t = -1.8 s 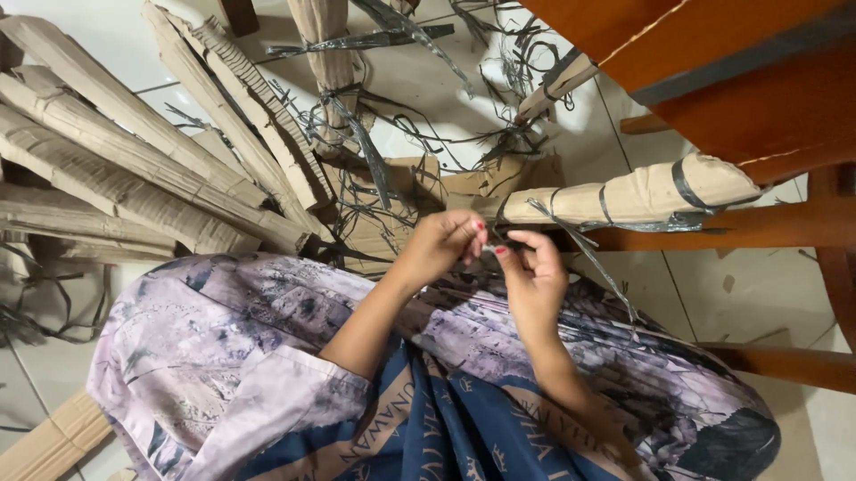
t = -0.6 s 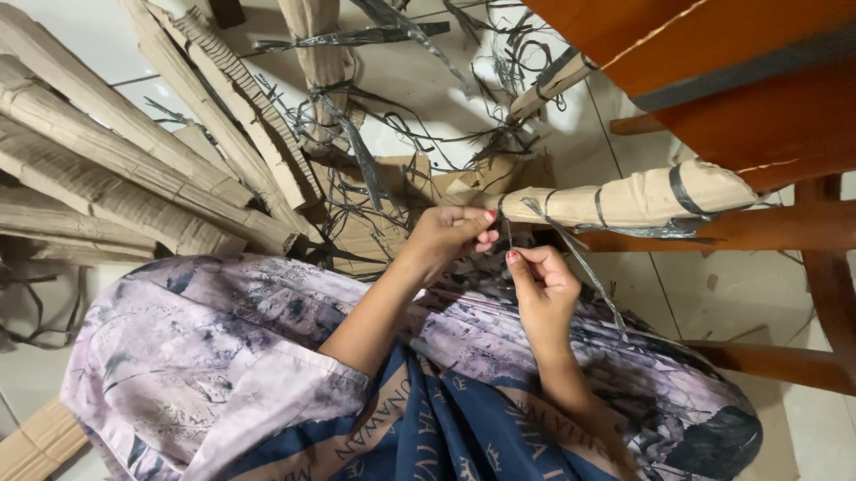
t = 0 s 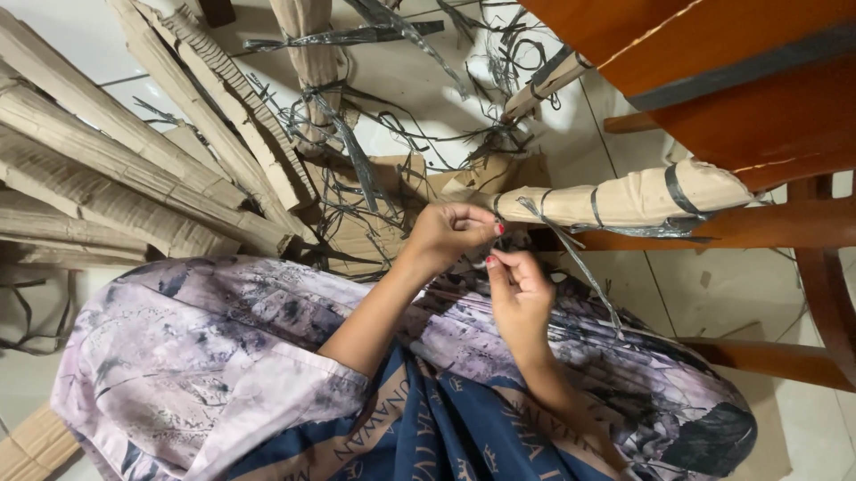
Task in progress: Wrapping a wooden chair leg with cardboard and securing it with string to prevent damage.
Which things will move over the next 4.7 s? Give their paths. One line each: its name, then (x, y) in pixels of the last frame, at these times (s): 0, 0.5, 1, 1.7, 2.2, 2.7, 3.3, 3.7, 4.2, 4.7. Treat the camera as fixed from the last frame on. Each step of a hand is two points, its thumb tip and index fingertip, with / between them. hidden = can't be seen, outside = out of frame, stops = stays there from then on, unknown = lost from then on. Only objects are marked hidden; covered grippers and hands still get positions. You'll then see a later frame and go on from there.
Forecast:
right hand: (494, 257)/(492, 250) (495, 238)/(503, 229) (503, 231)/(506, 220) (508, 229)/(519, 221) (511, 229)/(519, 224) (500, 231)/(504, 223) (500, 233)/(507, 222) (498, 233)/(508, 221) (501, 234)/(504, 225) (501, 227)/(507, 220)

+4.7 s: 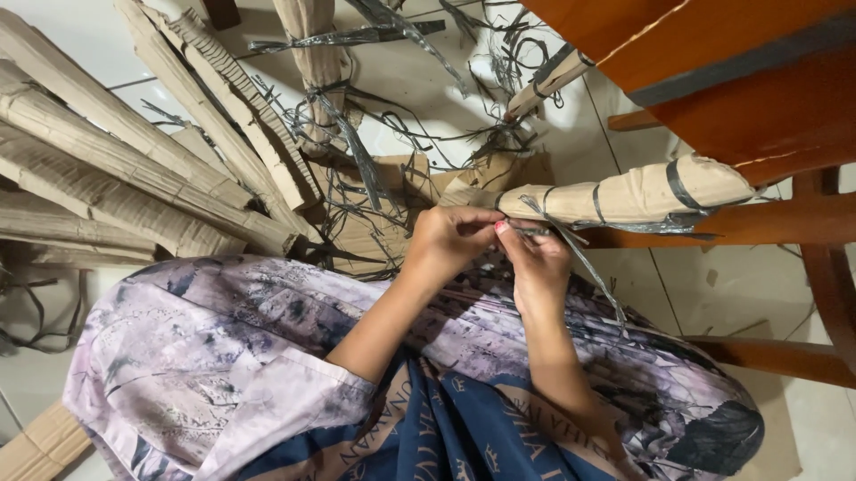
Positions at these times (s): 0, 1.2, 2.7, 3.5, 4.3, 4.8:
black plastic string: hidden hidden (402, 223) (432, 241) (446, 263) (544, 240)
left hand: (498, 235)/(505, 218) (489, 227)/(493, 216) (436, 334)/(424, 300) (404, 321)/(407, 295) (418, 287)/(417, 288) (466, 238)/(451, 188)
right hand: (501, 228)/(507, 221) (512, 229)/(521, 224) (390, 232)/(392, 206) (439, 238)/(433, 231) (469, 273)/(469, 270) (548, 235)/(551, 235)

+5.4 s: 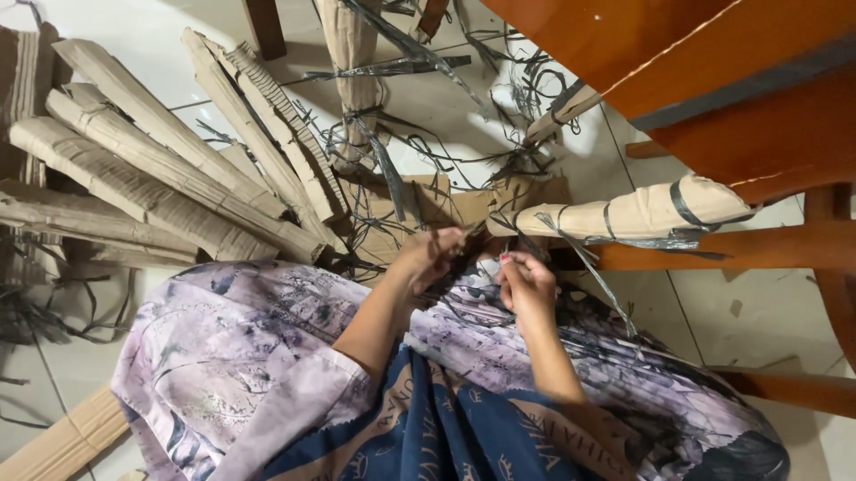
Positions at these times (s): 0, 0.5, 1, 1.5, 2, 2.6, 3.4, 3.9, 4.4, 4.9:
black plastic string: (507, 249) (510, 253) (521, 251) (522, 247) (497, 245) (480, 238) (484, 261) (478, 252) stops
left hand: (462, 233)/(453, 234) (475, 255)/(470, 241) (483, 234)/(476, 219) (493, 246)/(483, 225) (491, 246)/(484, 226) (454, 229)/(463, 225) (496, 286)/(496, 300) (450, 236)/(459, 246) (482, 257)/(487, 253) (484, 261)/(488, 263)
right hand: (506, 260)/(504, 257) (485, 254)/(488, 247) (494, 256)/(503, 244) (517, 255)/(527, 249) (504, 241)/(505, 233) (495, 248)/(499, 241) (487, 251)/(484, 252) (493, 257)/(485, 266) (482, 262)/(480, 266) (499, 274)/(493, 277)

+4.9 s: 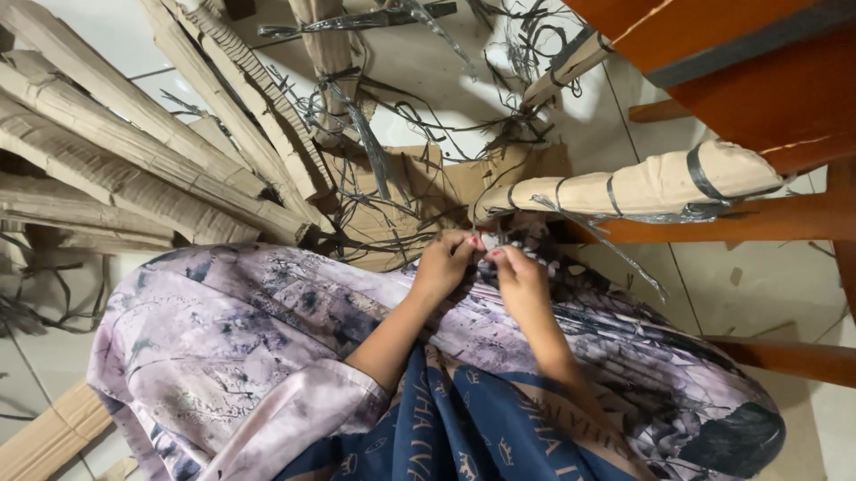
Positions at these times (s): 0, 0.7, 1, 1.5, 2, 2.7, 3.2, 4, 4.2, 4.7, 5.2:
black plastic string: (477, 232) (482, 243) (490, 244) (490, 244) (480, 246) (476, 253) (475, 254) (484, 246) (478, 242) (485, 228) (497, 220)
left hand: (477, 240)/(482, 241) (479, 244)/(487, 232) (479, 233)/(482, 230) (492, 245)/(490, 234) (485, 246)/(484, 237) (484, 252)/(482, 241) (481, 254)/(482, 245) (478, 254)/(483, 259) (467, 240)/(474, 244) (464, 247)/(468, 245) (488, 220)/(487, 224)
right hand: (493, 254)/(487, 256) (488, 264)/(484, 268) (490, 260)/(481, 271) (486, 273)/(480, 270) (506, 245)/(504, 240) (488, 233)/(484, 243) (487, 233)/(492, 258) (496, 250)/(496, 253) (493, 252)/(495, 249) (524, 208)/(521, 218) (509, 225)/(512, 219)

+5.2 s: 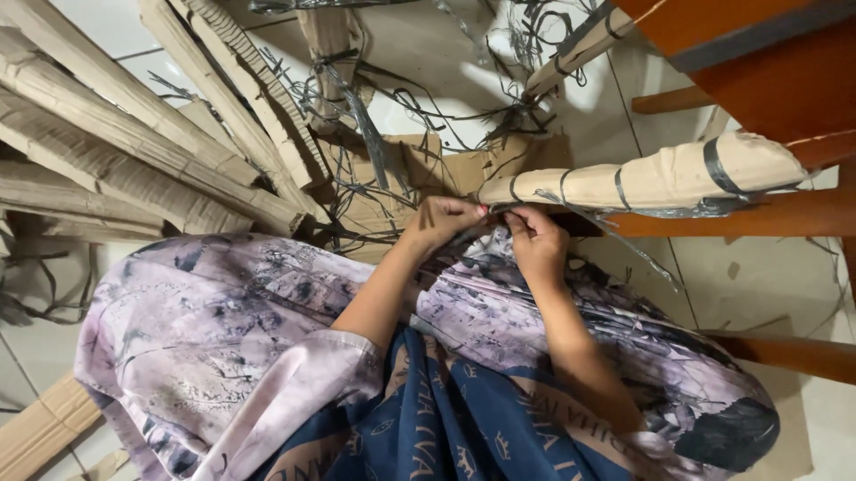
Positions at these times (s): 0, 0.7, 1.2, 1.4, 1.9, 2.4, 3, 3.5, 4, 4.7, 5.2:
black plastic string: (495, 210) (491, 215) (493, 211) (498, 210) (491, 221) (488, 227) (488, 222) (488, 218) (489, 215) (490, 208) (487, 209)
left hand: (486, 210)/(485, 214) (485, 218)/(486, 218) (488, 221)/(490, 216) (490, 219)/(488, 211) (495, 219)/(491, 210) (497, 216)/(494, 209) (485, 223)/(485, 209) (485, 221)/(475, 210) (493, 227)/(490, 218) (463, 202)/(463, 201) (455, 193)/(456, 196)
right hand: (507, 215)/(511, 209) (510, 221)/(511, 214) (513, 206)/(516, 210) (509, 213)/(514, 210) (485, 238)/(477, 240) (502, 222)/(499, 229) (493, 218)/(497, 213) (492, 219)/(491, 212) (498, 217)/(496, 220) (535, 216)/(526, 227) (534, 203)/(529, 212)

